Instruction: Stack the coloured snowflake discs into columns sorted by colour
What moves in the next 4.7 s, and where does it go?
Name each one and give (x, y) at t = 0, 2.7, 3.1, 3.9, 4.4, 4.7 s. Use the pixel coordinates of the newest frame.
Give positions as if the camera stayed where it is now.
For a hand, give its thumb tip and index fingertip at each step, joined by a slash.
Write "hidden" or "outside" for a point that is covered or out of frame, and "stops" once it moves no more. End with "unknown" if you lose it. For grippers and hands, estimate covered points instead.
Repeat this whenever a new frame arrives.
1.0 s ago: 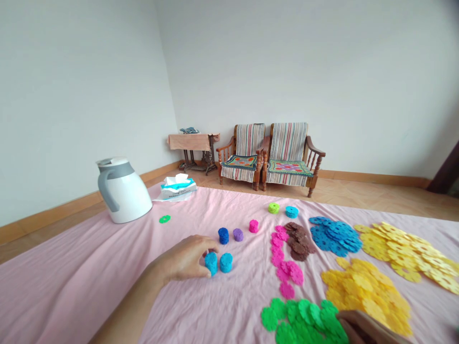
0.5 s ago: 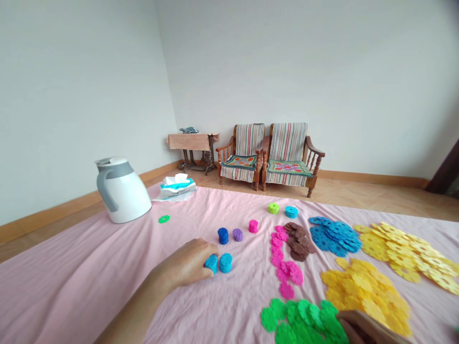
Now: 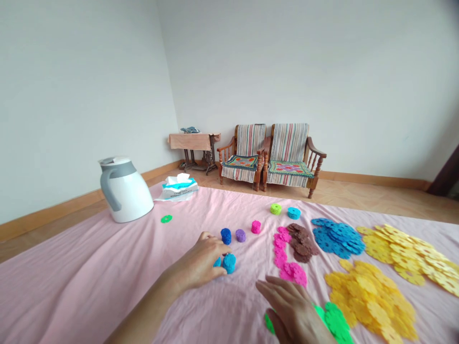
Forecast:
left hand: (229, 271)/(230, 267) (223, 267)/(241, 266) (228, 268)/(232, 269) (240, 251)/(258, 256) (239, 271)/(240, 260) (240, 267)/(241, 264)

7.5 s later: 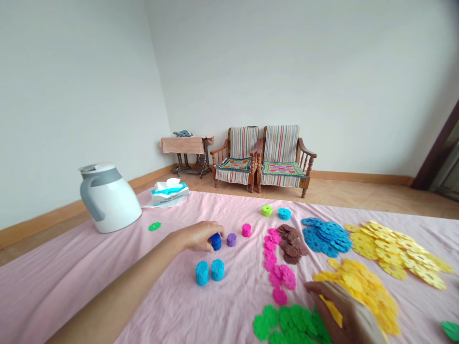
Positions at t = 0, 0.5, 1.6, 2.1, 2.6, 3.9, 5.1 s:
left hand: (212, 251)/(225, 242) (214, 247)/(224, 245) (219, 249)/(222, 244) (228, 244)/(243, 240) (229, 244)/(239, 247) (244, 281)/(257, 289) (216, 272)/(223, 276)

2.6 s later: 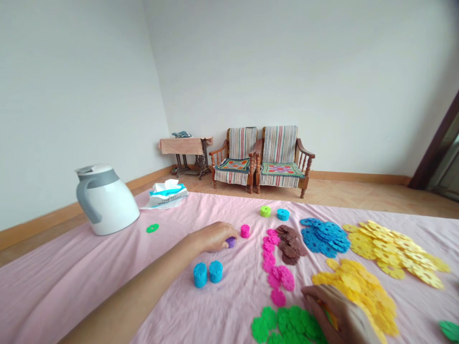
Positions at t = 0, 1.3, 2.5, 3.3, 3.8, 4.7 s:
left hand: (227, 246)/(237, 249) (241, 283)/(255, 291) (214, 274)/(221, 279) (223, 277)/(215, 274) (223, 279)/(219, 272) (223, 279)/(220, 273)

